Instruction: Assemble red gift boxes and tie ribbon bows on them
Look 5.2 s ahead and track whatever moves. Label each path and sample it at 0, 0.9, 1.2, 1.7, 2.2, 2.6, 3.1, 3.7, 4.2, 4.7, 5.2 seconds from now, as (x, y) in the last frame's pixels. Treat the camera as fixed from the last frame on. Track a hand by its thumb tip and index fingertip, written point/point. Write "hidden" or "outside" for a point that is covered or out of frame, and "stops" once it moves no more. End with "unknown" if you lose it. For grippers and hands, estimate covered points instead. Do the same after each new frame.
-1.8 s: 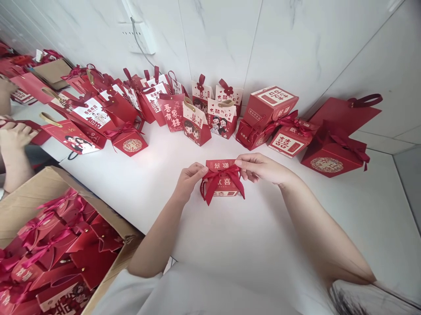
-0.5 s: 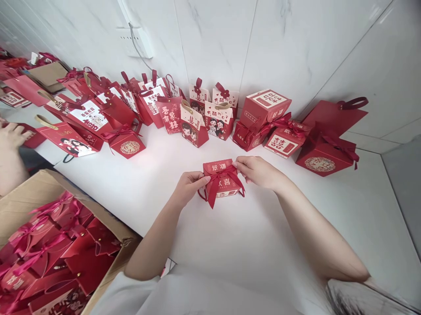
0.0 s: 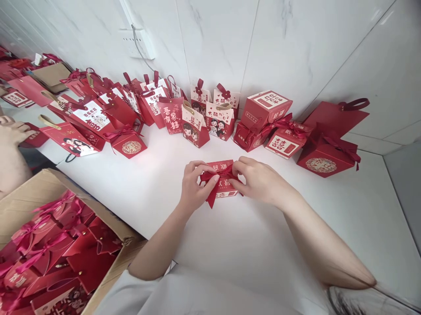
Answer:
red gift box with ribbon bow: (222, 179) (229, 190) (229, 190) (227, 188) (227, 188) (227, 190) (224, 189) (223, 187) (224, 186) (225, 185) (222, 174)
left hand: (215, 176)/(215, 172) (223, 183)/(224, 182) (224, 185)/(224, 181) (222, 186)/(224, 183) (222, 178)/(221, 182) (215, 176)/(211, 168) (211, 180)/(204, 191) (206, 174)/(200, 188) (210, 183)/(205, 190) (211, 184)/(207, 192) (208, 174)/(203, 183)
right hand: (233, 179)/(239, 179) (236, 160)/(236, 163) (239, 162)/(240, 164) (241, 194)/(240, 201) (250, 220)/(258, 226) (244, 173)/(259, 189) (236, 180)/(245, 189) (236, 169)/(247, 180) (234, 173)/(243, 179) (233, 167)/(241, 174) (232, 160)/(241, 167)

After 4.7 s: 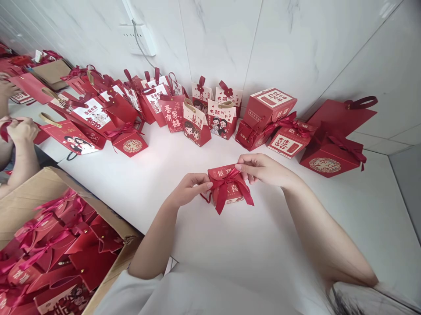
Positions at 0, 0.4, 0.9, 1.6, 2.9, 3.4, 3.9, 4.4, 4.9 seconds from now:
red gift box with ribbon bow: (227, 185) (224, 174) (220, 176) (215, 168) (213, 168) (221, 155) (221, 156) (221, 155) (218, 157)
left hand: (213, 183)/(208, 191) (210, 173)/(205, 182) (189, 164)/(195, 169) (210, 175)/(206, 158) (190, 159)/(194, 157) (206, 169)/(200, 153) stops
right hand: (235, 167)/(243, 173) (235, 159)/(243, 166) (241, 155)/(247, 163) (230, 178)/(221, 153) (227, 174)/(219, 153) (235, 160)/(228, 151) (235, 160)/(226, 152) (236, 161)/(228, 149) (232, 161)/(236, 150)

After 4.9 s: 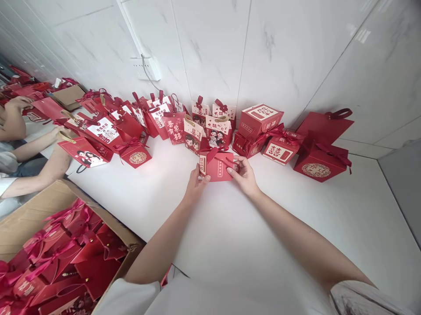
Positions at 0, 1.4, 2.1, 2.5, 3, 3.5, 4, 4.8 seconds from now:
right hand: (229, 169)/(233, 159) (230, 168)/(226, 155) (230, 168)/(225, 156) (230, 167)/(225, 156) (229, 167)/(227, 155) (225, 173)/(231, 154) (228, 171)/(229, 152) (228, 170)/(227, 154)

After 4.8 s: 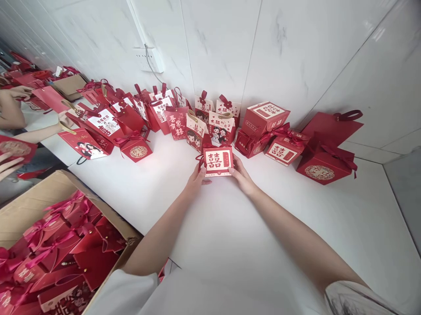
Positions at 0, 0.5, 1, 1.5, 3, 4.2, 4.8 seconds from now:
left hand: (205, 167)/(205, 160) (204, 166)/(206, 159) (215, 175)/(209, 161) (218, 182)/(210, 160) (206, 170)/(205, 156) stops
right hand: (229, 168)/(229, 152) (230, 168)/(229, 153) (236, 155)/(223, 156) (232, 164)/(236, 151) (223, 173)/(225, 153) (233, 165)/(227, 153) (232, 164)/(226, 155)

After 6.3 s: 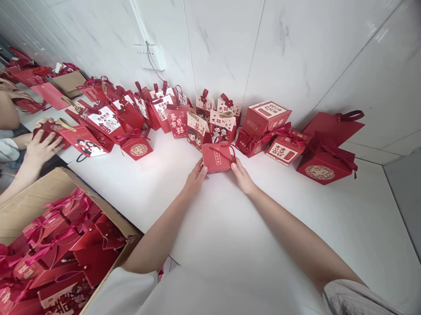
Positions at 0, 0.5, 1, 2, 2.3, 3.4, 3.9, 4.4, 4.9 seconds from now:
red gift box with ribbon bow: (217, 157) (217, 157) (217, 157) (214, 157) (216, 160) (205, 152) (211, 154) (216, 159) (221, 164)
left hand: (205, 166)/(204, 157) (205, 166)/(204, 157) (205, 166)/(204, 158) (205, 166)/(201, 157) (203, 167)/(204, 160) (188, 162)/(205, 165) (190, 161)/(207, 165) (211, 175)/(194, 151) (211, 173)/(209, 165)
right hand: (232, 163)/(226, 155) (232, 163)/(226, 154) (232, 163)/(227, 154) (230, 170)/(233, 170) (217, 189)/(213, 184) (232, 168)/(236, 154) (231, 168)/(234, 154) (241, 165)/(240, 153) (227, 172)/(241, 147)

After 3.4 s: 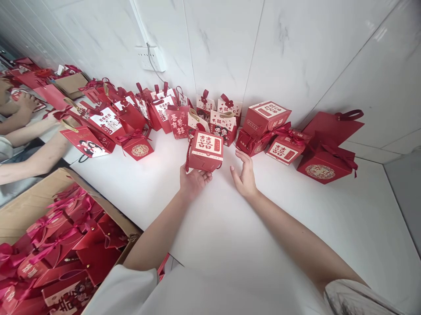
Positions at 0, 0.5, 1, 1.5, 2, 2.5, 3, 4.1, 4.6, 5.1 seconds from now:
red gift box with ribbon bow: (206, 152) (212, 154) (217, 159) (221, 164) (214, 167) (213, 170) (206, 176) (67, 217) hidden hidden
left hand: (189, 162)/(206, 165) (191, 161)/(208, 165) (212, 174)/(195, 151) (212, 173)/(210, 165) (191, 161)/(189, 160) (203, 166)/(201, 158) (214, 180)/(199, 166) (81, 220)/(61, 206) unknown
right hand: (232, 167)/(236, 153) (232, 168)/(235, 154) (241, 165)/(240, 153) (227, 171)/(241, 146) (256, 162)/(252, 150) (240, 165)/(233, 154) (231, 172)/(229, 161) (233, 168)/(234, 162) (230, 167)/(231, 162) (233, 157)/(233, 150)

